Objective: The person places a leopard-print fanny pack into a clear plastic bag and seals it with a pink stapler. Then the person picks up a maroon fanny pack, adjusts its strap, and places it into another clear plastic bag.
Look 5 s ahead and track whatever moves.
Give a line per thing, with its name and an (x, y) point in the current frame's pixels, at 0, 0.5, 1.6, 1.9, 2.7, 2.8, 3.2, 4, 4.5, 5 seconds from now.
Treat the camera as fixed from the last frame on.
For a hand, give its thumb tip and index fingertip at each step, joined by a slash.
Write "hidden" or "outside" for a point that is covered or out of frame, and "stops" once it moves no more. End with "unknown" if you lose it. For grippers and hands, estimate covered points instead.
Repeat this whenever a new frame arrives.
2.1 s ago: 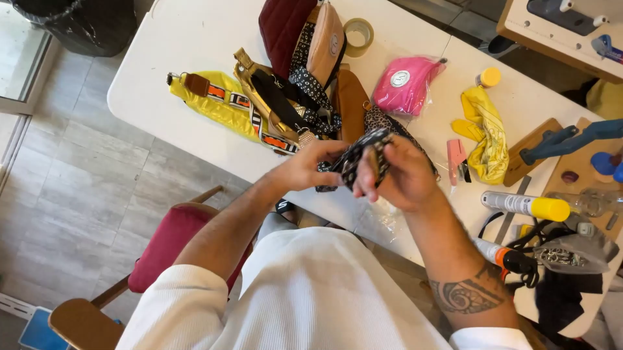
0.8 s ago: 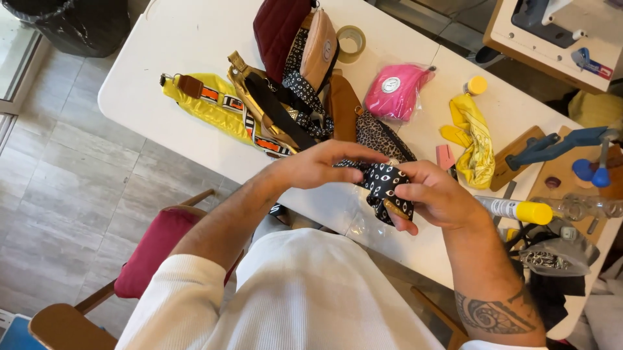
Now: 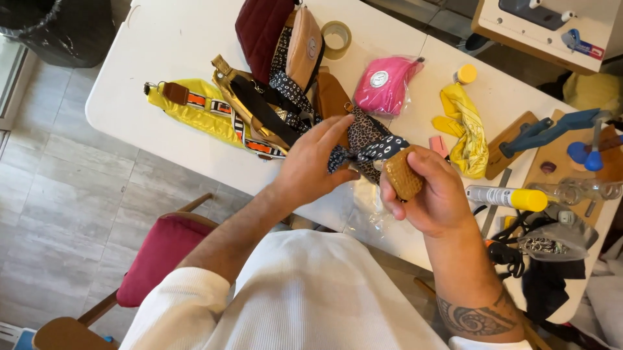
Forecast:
black-and-white patterned strap: (382, 156) (365, 168) (367, 177) (368, 171) (348, 204) (345, 208) (351, 173) (330, 207) (345, 182) (340, 207)
left hand: (358, 174)/(355, 115) (353, 189)/(374, 154) (357, 176)/(371, 179) (363, 184)/(363, 189) (305, 145)/(302, 144) (308, 166)/(324, 145) (335, 181)/(333, 195) (315, 237)/(334, 179) (338, 210)/(345, 213) (314, 193)/(344, 171)
right hand: (412, 157)/(392, 169) (381, 186)/(386, 185) (391, 196)/(374, 181) (402, 181)/(397, 158) (370, 230)/(389, 248) (360, 229)/(376, 253) (370, 158)/(327, 173) (342, 213)/(349, 236) (336, 217)/(356, 177) (335, 206)/(340, 228)

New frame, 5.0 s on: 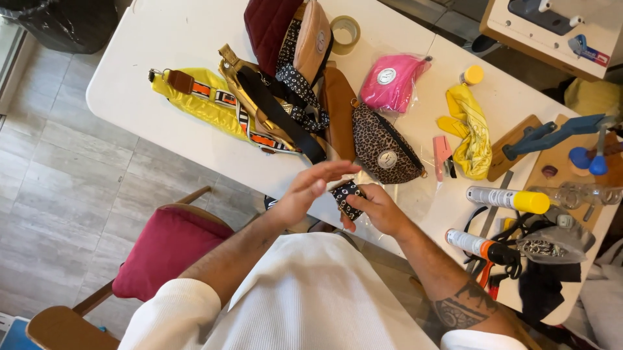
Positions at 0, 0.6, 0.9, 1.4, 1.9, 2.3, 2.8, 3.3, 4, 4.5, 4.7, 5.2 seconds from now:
black-and-white patterned strap: (348, 198) (338, 192) (347, 187) (350, 195) (364, 196) (366, 207) (332, 229) (278, 191) (363, 198) (355, 226) (347, 233) (317, 210)
leopard-print fanny pack: (384, 148) (384, 148) (384, 148) (384, 148) (424, 142) (438, 137) (412, 218) (358, 188) (392, 153) (394, 181) (357, 192) (338, 212)
left hand: (324, 181)/(354, 162) (341, 180)/(334, 191) (357, 179)/(350, 186) (367, 193)/(368, 198) (378, 210)/(370, 213) (380, 211)/(378, 204) (355, 235)/(344, 224) (292, 191)/(286, 191) (355, 192)/(366, 186) (354, 224)/(357, 213) (349, 235)/(348, 220) (320, 223)/(316, 213)
right hand: (343, 197)/(347, 220) (347, 176)/(340, 192) (361, 192)/(374, 186) (379, 217)/(394, 181) (419, 169)/(421, 165) (413, 180)/(418, 184) (355, 240)/(362, 244) (386, 177)/(388, 184) (395, 194)/(396, 201) (374, 160)/(381, 163) (353, 202)/(361, 198) (353, 193)/(365, 196)

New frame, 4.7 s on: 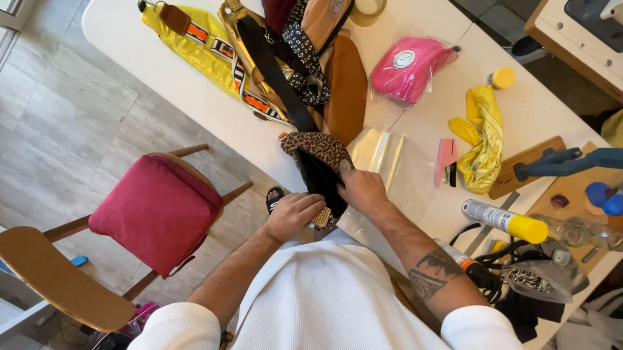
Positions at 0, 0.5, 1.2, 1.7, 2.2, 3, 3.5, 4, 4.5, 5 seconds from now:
black-and-white patterned strap: (320, 217) (298, 188) (333, 177) (357, 171) hidden hidden hidden hidden hidden hidden
leopard-print fanny pack: (319, 169) (323, 175) (322, 145) (353, 156) (357, 159) (357, 177) (356, 188) (396, 224) (409, 245) (402, 207)
clear plastic bag: (382, 157) (382, 157) (382, 157) (382, 157) (382, 157) (382, 157) (382, 157) (382, 157) (377, 167) (377, 134)
left hand: (322, 219)/(326, 204) (297, 202)/(297, 191) (338, 167)/(332, 152) (331, 210)/(329, 210) (328, 211)/(325, 213) (330, 209)/(325, 176) (334, 202)/(336, 193) (381, 220)/(381, 221) (382, 208)/(383, 208) (346, 134)/(348, 120)
right hand: (338, 187)/(348, 185) (338, 177)/(351, 183) (337, 178)/(335, 185) (373, 168)/(372, 179) (335, 200)/(336, 199) (352, 194)/(346, 191) (394, 167)/(413, 158) (406, 239)/(403, 221) (435, 264)/(423, 245) (431, 216)/(414, 205)

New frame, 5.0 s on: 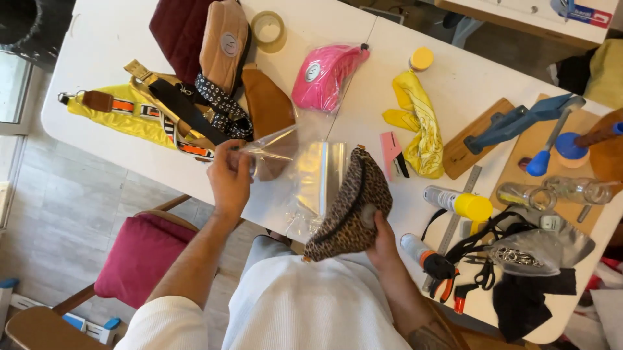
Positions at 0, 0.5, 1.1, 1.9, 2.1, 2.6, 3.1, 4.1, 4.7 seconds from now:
leopard-print fanny pack: (352, 209) (294, 171) (294, 171) (294, 171) (294, 171) (314, 169) (290, 198) (316, 200) (300, 227)
clear plastic bag: (276, 151) (293, 177) (271, 195) (328, 207) (357, 202) (383, 190) (369, 178) (358, 139) (358, 139)
left hand: (245, 158)/(241, 145) (282, 208)/(285, 210) (266, 220)/(258, 228) (312, 273)/(318, 267) (310, 209)/(304, 184) (325, 161)/(304, 141) (344, 183)/(344, 164) (334, 167)/(329, 154) (298, 227)/(313, 201)
right hand: (377, 212)/(366, 204) (297, 214)/(303, 198) (270, 242)/(269, 237) (354, 172)/(345, 158) (393, 173)/(369, 152) (427, 171)/(396, 142) (408, 156)/(380, 128) (340, 203)/(347, 210) (313, 234)/(318, 223)

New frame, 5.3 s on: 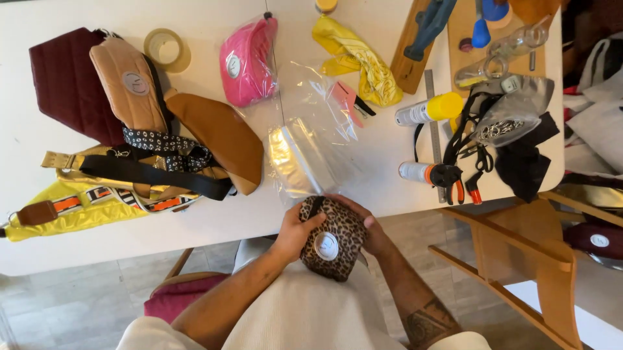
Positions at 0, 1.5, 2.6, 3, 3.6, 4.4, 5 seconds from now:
leopard-print fanny pack: (331, 238) (328, 196) (325, 201) (324, 204) (313, 198) (294, 138) (309, 145)
clear plastic bag: (313, 112) (311, 132) (316, 149) (313, 158) (309, 177) (308, 138) (313, 162)
left hand: (325, 215)/(322, 202) (318, 161)/(323, 157) (292, 181)/(295, 170) (300, 199)/(304, 192) (298, 194)/(290, 198) (274, 121)/(271, 122) (275, 180)/(273, 176)
right hand: (376, 222)/(326, 194) (326, 183)/(331, 166) (335, 177)/(343, 169) (338, 176)/(351, 183) (331, 222)/(342, 232) (352, 117)/(352, 140) (350, 175)/(350, 174)

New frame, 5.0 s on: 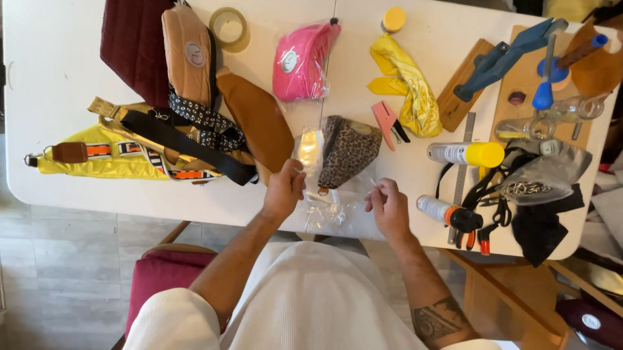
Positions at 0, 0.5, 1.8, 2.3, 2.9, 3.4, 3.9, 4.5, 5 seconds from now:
leopard-print fanny pack: (348, 151) (340, 183) (336, 162) (334, 163) (339, 161) (339, 160) (340, 149) (319, 148) (318, 150)
clear plastic bag: (343, 167) (342, 186) (340, 170) (337, 172) (341, 170) (341, 165) (343, 155) (320, 150) (318, 152)
pink stapler: (388, 124) (388, 124) (388, 124) (388, 124) (388, 124) (388, 124) (379, 116) (391, 169) (376, 167)
left hand: (301, 174)/(300, 170) (300, 176)/(303, 185) (311, 164)/(315, 159) (311, 164)/(319, 161) (344, 189)/(340, 179) (351, 186)/(340, 188) (352, 164)/(341, 169) (365, 166)/(356, 167) (366, 163)/(357, 170)
right hand: (375, 189)/(376, 188) (398, 190)/(387, 200) (375, 176)/(375, 175) (361, 185)/(361, 177) (355, 189)/(359, 191) (393, 150)/(398, 150) (379, 132)/(388, 127) (415, 186)/(408, 160) (403, 175)/(399, 160)

